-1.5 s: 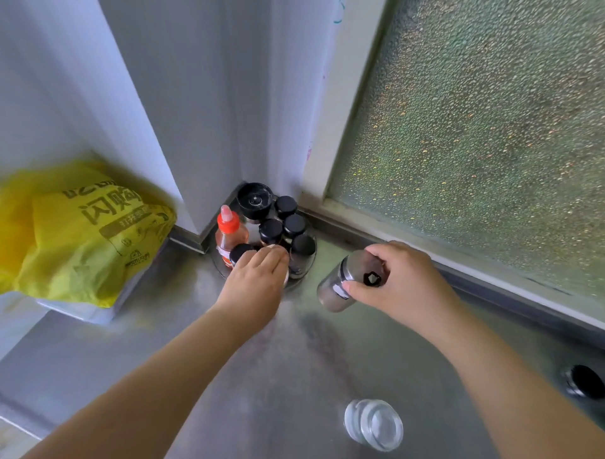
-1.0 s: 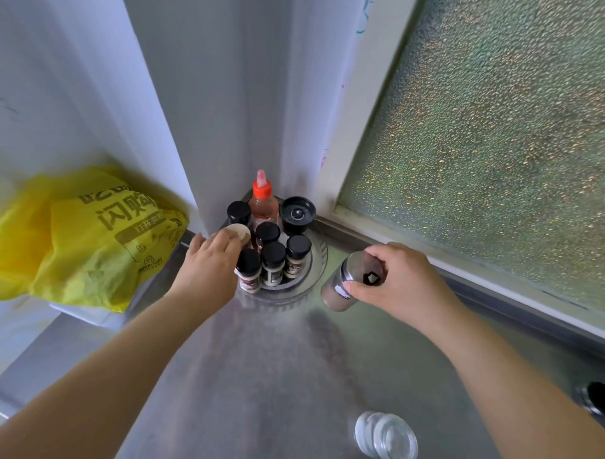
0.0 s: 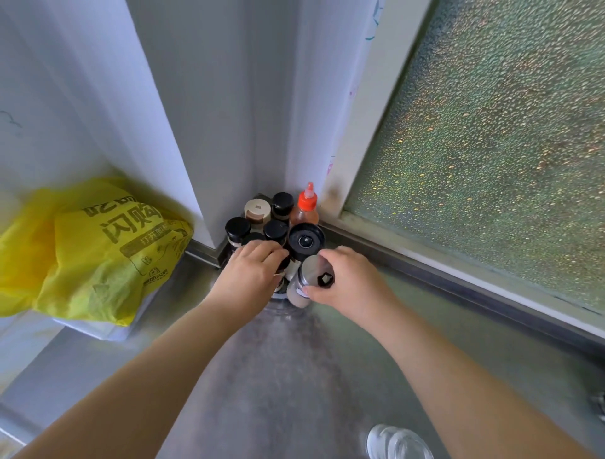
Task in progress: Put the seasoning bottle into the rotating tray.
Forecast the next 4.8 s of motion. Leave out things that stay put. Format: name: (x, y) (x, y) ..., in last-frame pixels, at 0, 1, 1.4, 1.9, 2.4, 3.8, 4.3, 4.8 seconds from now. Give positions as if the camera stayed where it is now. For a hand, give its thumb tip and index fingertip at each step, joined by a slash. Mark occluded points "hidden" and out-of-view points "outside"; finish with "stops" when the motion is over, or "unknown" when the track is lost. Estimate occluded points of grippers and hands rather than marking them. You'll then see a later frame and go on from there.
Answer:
steel-lidded shaker of brown seasoning: (309, 280) (289, 283) stops
clear glass jar of white seasoning: (399, 445) (399, 445) (399, 445) (399, 445) (399, 445) outside outside outside
steel and black jar lid: (599, 405) (599, 405) (599, 405) outside (504, 403) outside outside outside
left hand: (272, 277)/(279, 258) (418, 368)/(429, 348) outside/(597, 447) outside/(578, 450) (475, 412)/(470, 383) outside/(467, 436) outside/(468, 428) outside/(441, 425)
right hand: (299, 289)/(320, 273) (442, 351)/(444, 324) outside (599, 399)/outside (502, 434)/(502, 381) outside/(484, 450) outside outside

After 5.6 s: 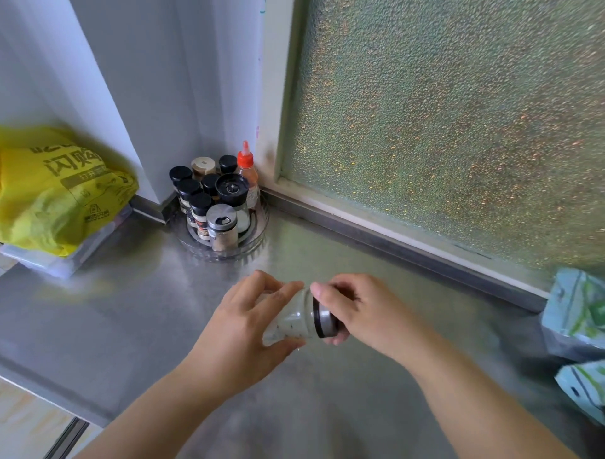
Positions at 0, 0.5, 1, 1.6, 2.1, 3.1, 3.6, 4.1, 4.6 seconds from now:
clear glass jar of white seasoning: (289, 320) (301, 327) (308, 326) (306, 332) (289, 323) (205, 274) (189, 250) (206, 245) (239, 224)
steel and black jar lid: (326, 314) (336, 318) (345, 318) (345, 326) (327, 316) (238, 260) (218, 235) (230, 229) (258, 212)
left hand: (305, 339)/(301, 281) (318, 350)/(312, 289) (327, 354)/(322, 290) (327, 363)/(321, 296) (313, 352)/(304, 287) (231, 296)/(229, 243) (209, 271)/(206, 224) (184, 229)/(187, 205) (193, 213)/(201, 191)
right hand: (309, 286)/(319, 309) (315, 317)/(323, 304) (331, 332)/(331, 303) (342, 299)/(330, 310) (315, 351)/(307, 290) (218, 284)/(222, 230) (195, 241)/(211, 229) (207, 236)/(232, 231) (238, 221)/(257, 215)

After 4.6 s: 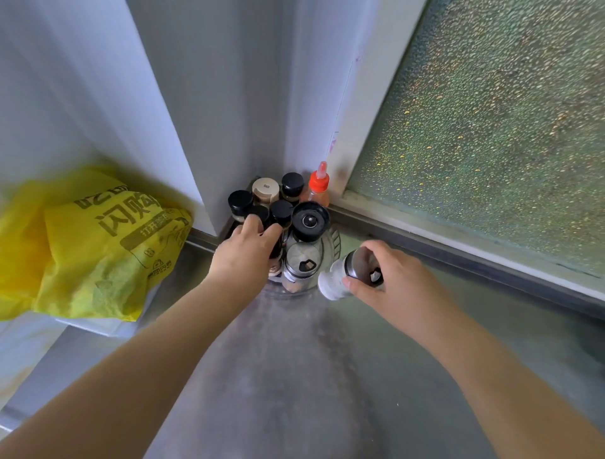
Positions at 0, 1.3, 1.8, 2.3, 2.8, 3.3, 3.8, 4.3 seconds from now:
steel-lidded shaker of brown seasoning: (300, 267) (300, 267) (292, 264) (277, 250) hidden hidden hidden (257, 223)
clear glass jar of white seasoning: (337, 279) (327, 269) (334, 270) (332, 269) (310, 272) (336, 266) (324, 256) (314, 265)
steel and black jar lid: (364, 267) (354, 256) (359, 259) (357, 257) (326, 262) (355, 254) (336, 243) (320, 247)
grinder with wide black top: (310, 221) (310, 221) (310, 221) (310, 221) (304, 228) (309, 236) (298, 256) (291, 256)
small black-capped spice jar: (273, 255) (255, 235) (244, 218) stops
left hand: (267, 254)/(273, 228) (266, 222)/(257, 207) (295, 264)/(283, 247) (276, 251)/(269, 233) (299, 239)/(300, 201) (313, 248)/(309, 221) (298, 265)/(311, 227) (306, 265)/(304, 227)
right hand: (342, 281)/(361, 269) (334, 269)/(349, 255) (339, 270)/(355, 256) (335, 270)/(350, 247) (309, 275)/(320, 241) (339, 269)/(356, 254) (324, 261)/(336, 234) (313, 267)/(313, 229)

